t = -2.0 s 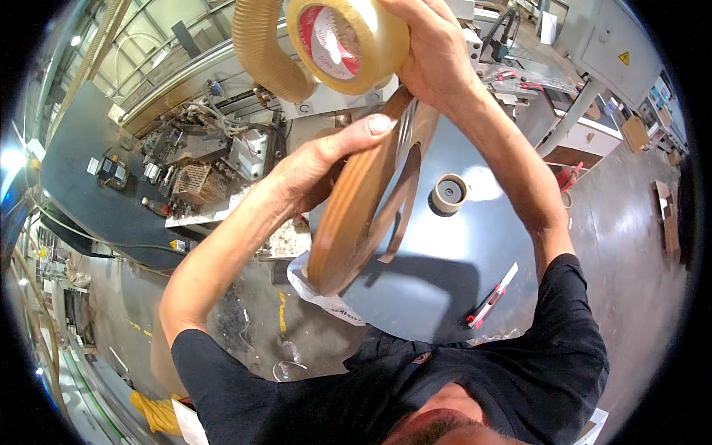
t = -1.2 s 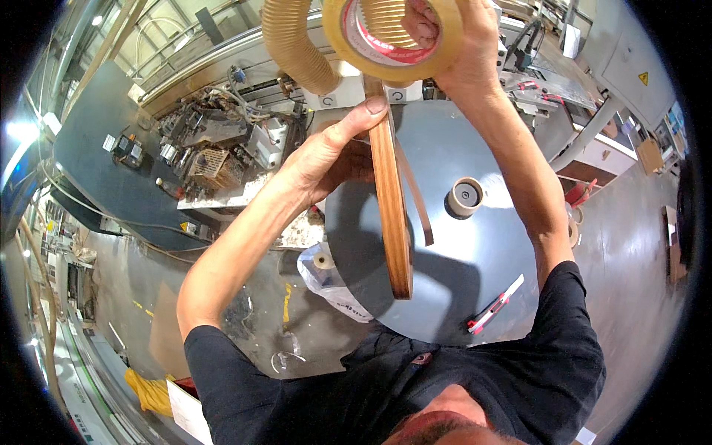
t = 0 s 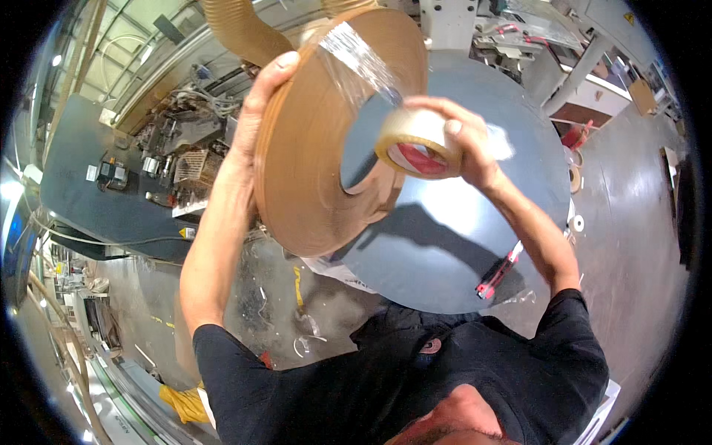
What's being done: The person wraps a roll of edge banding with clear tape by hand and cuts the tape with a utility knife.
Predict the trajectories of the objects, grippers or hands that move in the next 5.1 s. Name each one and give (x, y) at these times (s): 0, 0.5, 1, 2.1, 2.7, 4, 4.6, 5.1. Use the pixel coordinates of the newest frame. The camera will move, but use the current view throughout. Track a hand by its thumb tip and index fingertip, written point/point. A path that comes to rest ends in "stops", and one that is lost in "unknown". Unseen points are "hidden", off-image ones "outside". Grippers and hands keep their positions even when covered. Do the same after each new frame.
brown edge banding roll: (347, 133) (340, 143) (355, 144) (374, 276) (393, 262) (420, 260) stops
clear tape roll with red core label: (421, 145) (396, 153) (378, 153) (379, 260) (413, 253) (410, 245) (411, 241) (419, 242)
red and black utility knife: (498, 273) (498, 273) (498, 273) (498, 273) (498, 273) (509, 258) (505, 269) (463, 349)
left hand: (287, 49)/(318, 56) (282, 56)/(307, 62) (302, 48)/(326, 53) (268, 313)/(307, 270) (343, 301)/(354, 274) (521, 263)/(517, 246) (523, 267)/(516, 255) (472, 345)/(469, 339)
right hand: (453, 126)/(415, 103) (382, 118)/(373, 126) (362, 108)/(359, 119) (338, 272)/(346, 266) (386, 261)/(390, 253) (402, 271)/(398, 263) (401, 267)/(398, 259) (395, 259)/(393, 250)

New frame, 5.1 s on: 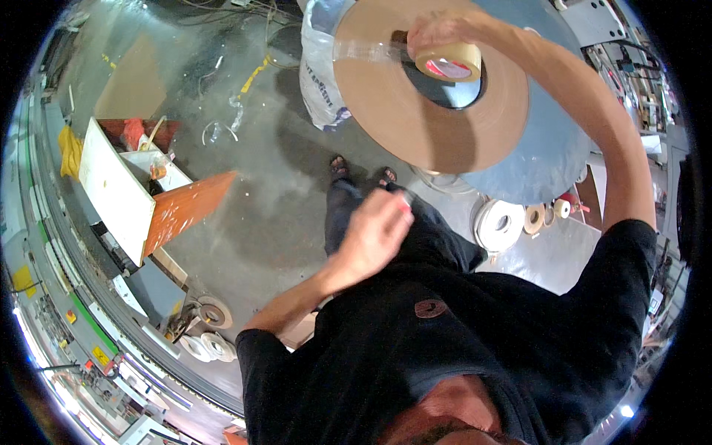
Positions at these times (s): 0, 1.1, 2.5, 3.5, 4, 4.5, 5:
clear tape roll with red core label: (448, 62) (497, 75) (504, 96) (512, 98) (520, 101) (523, 102) (517, 104)
red and black utility knife: (400, 205) (409, 101) (471, 117) (491, 130) (497, 132) (490, 111) (485, 108)
left hand: (412, 210)/(411, 202) (420, 100)/(415, 96) (490, 127)/(488, 105) (499, 127)/(499, 118) (504, 130)/(505, 118) (502, 122)/(500, 115) (506, 122)/(502, 114)
right hand: (417, 52)/(415, 51) (479, 47)/(475, 57) (517, 120)/(506, 121) (525, 128)/(513, 131) (531, 136)/(517, 133) (516, 136)/(525, 121) (526, 124)/(525, 114)

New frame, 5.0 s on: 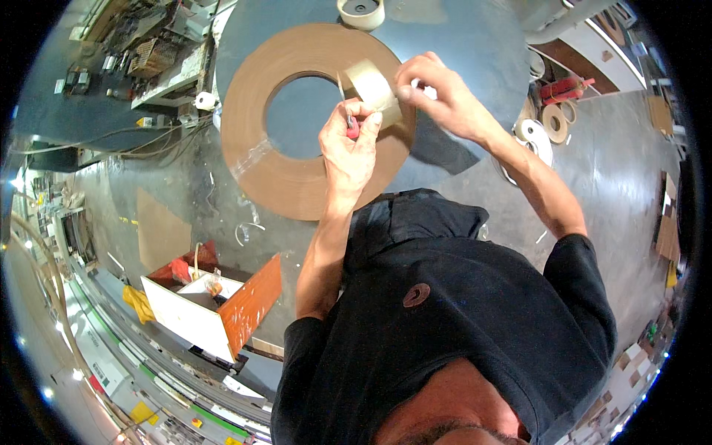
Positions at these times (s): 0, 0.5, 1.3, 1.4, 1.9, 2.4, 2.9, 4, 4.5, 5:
brown edge banding roll: (311, 118) (311, 118) (322, 116) (321, 117) (321, 118) (329, 112) (323, 118) (317, 117) stops
clear tape roll with red core label: (373, 92) (485, 51) (480, 61) (480, 61) (480, 61) (480, 61) (480, 61) (486, 58) (489, 58) (483, 59)
red and black utility knife: (350, 122) (373, 141) (255, 190) (258, 191) (273, 195) (269, 192) (268, 191) (264, 222) (254, 223) (264, 242)
left hand: (382, 114)/(375, 109) (390, 115)/(382, 100) (252, 167)/(254, 170) (257, 168)/(258, 174) (271, 166)/(274, 161) (265, 162)/(270, 156) (262, 165)/(268, 157) (246, 192)/(254, 190) (251, 194)/(251, 185) (259, 211)/(269, 200)
right hand: (405, 95)/(403, 83) (484, 83)/(485, 67) (271, 178)/(269, 137) (277, 175)/(276, 135) (299, 162)/(300, 127) (365, 203)/(366, 165) (348, 174)/(351, 139) (484, 90)/(479, 60) (484, 84)/(478, 48) (476, 87)/(486, 50)

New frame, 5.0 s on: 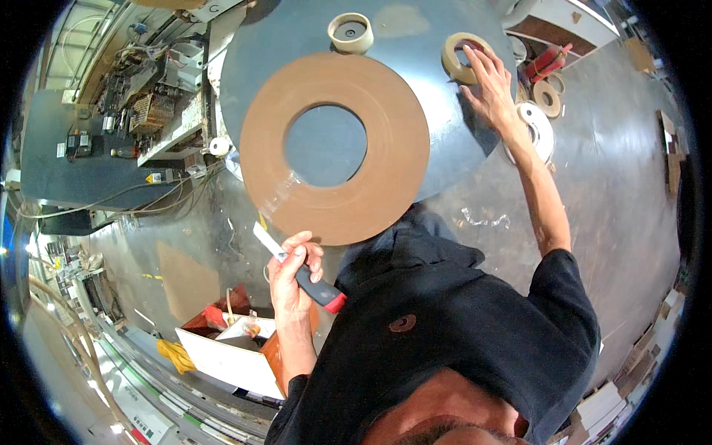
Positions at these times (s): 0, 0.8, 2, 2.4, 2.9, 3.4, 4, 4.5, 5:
clear tape roll with red core label: (466, 57) (459, 54) (528, 223) (526, 228) (531, 252) (514, 253) (394, 278) (266, 241) (278, 199)
red and black utility knife: (303, 275) (244, 267) (540, 231) (523, 249) (540, 248) (471, 284) (346, 281) (263, 271) (277, 234)
left hand: (293, 246)/(299, 234) (228, 246)/(234, 236) (541, 249)/(534, 240) (548, 249)/(541, 241) (551, 267)/(541, 258) (494, 266)/(491, 256) (390, 295)/(387, 293) (260, 247)/(262, 245) (280, 207)/(279, 204)
right hand: (466, 85)/(467, 48) (456, 93)/(455, 58) (555, 233)/(558, 220) (561, 242)/(565, 241) (566, 261)/(562, 259) (547, 245)/(544, 244) (406, 258)/(402, 244) (311, 168)/(307, 154) (317, 168)/(310, 146)

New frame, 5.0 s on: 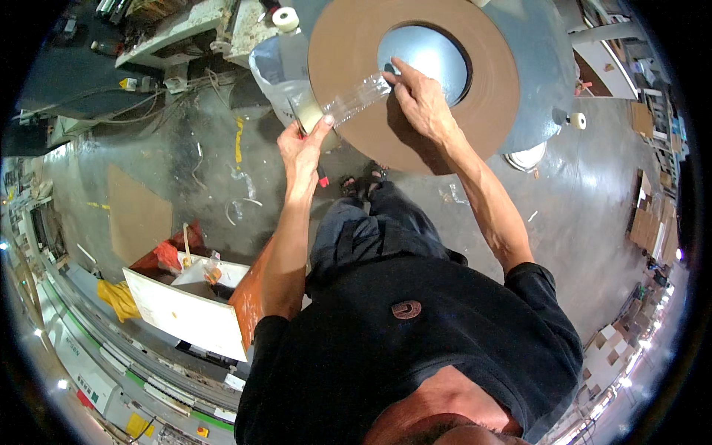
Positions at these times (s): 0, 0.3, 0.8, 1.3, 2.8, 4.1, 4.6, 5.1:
brown edge banding roll: (417, 71) (421, 68) (424, 68) (421, 69) (610, 201) (527, 307) (514, 298) (510, 296)
clear tape roll with red core label: (309, 112) (318, 119) (314, 123) (312, 122) (427, 44) (526, 170) stops
red and black utility knife: (310, 150) (315, 157) (317, 155) (315, 152) (377, 70) (455, 264) (460, 273) (454, 267)
left hand: (329, 116)/(320, 115) (324, 115)/(317, 113) (330, 117)/(322, 105) (328, 114)/(322, 105) (406, 79)/(405, 64) (476, 269)/(472, 264) (480, 281)/(475, 279) (472, 274)/(466, 269)
right hand: (400, 82)/(396, 59) (352, 134)/(380, 70) (337, 146)/(368, 76) (350, 134)/(371, 72) (659, 308)/(663, 253) (539, 337)/(536, 309) stops

